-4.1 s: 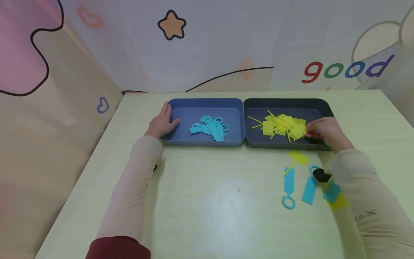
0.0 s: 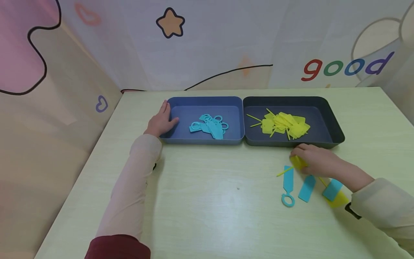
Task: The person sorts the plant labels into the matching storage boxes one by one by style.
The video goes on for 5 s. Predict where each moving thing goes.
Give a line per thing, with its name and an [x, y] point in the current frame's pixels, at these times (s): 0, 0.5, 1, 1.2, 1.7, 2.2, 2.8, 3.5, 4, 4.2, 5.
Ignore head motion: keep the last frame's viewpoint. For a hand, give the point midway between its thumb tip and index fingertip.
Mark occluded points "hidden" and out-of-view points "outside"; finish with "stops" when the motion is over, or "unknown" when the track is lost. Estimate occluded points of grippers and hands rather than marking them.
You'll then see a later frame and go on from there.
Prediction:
yellow T-shaped plant label: [298, 163] [303, 166] [301, 144] [298, 128] [294, 123] [295, 127] stops
right hand: [293, 162] [297, 158] [299, 135] [300, 123] [297, 121] [296, 125] [300, 121] [283, 153] [283, 176] [284, 179] [283, 173]

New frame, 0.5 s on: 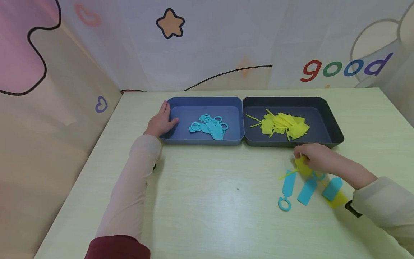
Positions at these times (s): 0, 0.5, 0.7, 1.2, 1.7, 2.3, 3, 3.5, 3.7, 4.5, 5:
yellow T-shaped plant label: [302, 166] [301, 144] [297, 128] [294, 123] [294, 127] stops
blue ring-top plant label: [288, 187] [288, 187] [288, 187] [288, 187] [288, 187] [288, 187] [288, 187] [288, 186] [288, 185] [287, 179] [285, 177]
right hand: [297, 158] [299, 136] [299, 123] [296, 122] [296, 125] [299, 122] [283, 154] [283, 177] [283, 179] [282, 173] [279, 169]

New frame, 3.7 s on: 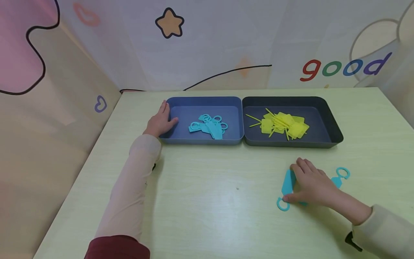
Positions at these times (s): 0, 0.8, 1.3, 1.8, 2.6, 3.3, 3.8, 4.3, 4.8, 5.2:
blue ring-top plant label: [287, 185] [287, 179] [285, 177] [265, 138] [219, 120] [216, 129] stops
right hand: [283, 178] [282, 173] [278, 168] [261, 130] [225, 114] [223, 121] [226, 117] [239, 116] [263, 151] [287, 167]

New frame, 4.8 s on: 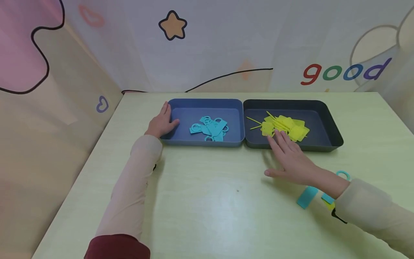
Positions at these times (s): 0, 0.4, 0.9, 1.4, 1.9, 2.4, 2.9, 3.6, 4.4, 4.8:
blue ring-top plant label: [308, 196] [308, 196] [310, 193] [309, 193] [309, 192] [310, 190] [313, 187] [288, 163] [223, 107] [207, 123]
right hand: [264, 153] [287, 170] [302, 181] [302, 182] [302, 181] [307, 173] [313, 164] [296, 140] [243, 108] [225, 122]

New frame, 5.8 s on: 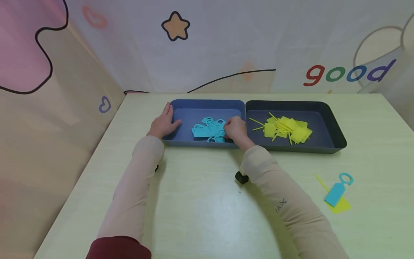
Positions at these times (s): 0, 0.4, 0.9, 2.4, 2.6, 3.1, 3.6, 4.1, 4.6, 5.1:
blue ring-top plant label: [337, 191] [337, 191] [337, 191] [337, 191] [341, 193] [340, 192] [342, 189] [345, 192] [329, 178] [306, 151]
right hand: [226, 129] [228, 124] [246, 120] [329, 178] [327, 180] [330, 181] [340, 172] [344, 170] [341, 164] [321, 146]

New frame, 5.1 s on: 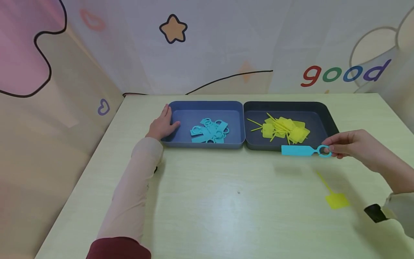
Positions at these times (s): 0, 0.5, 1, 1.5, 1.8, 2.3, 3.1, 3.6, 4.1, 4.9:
blue ring-top plant label: [303, 150] [272, 126] [240, 117] [218, 117] [209, 127] [206, 132] stops
right hand: [318, 146] [289, 125] [258, 120] [235, 121] [225, 126] [226, 134] [221, 131] [238, 148] [271, 164] [322, 180]

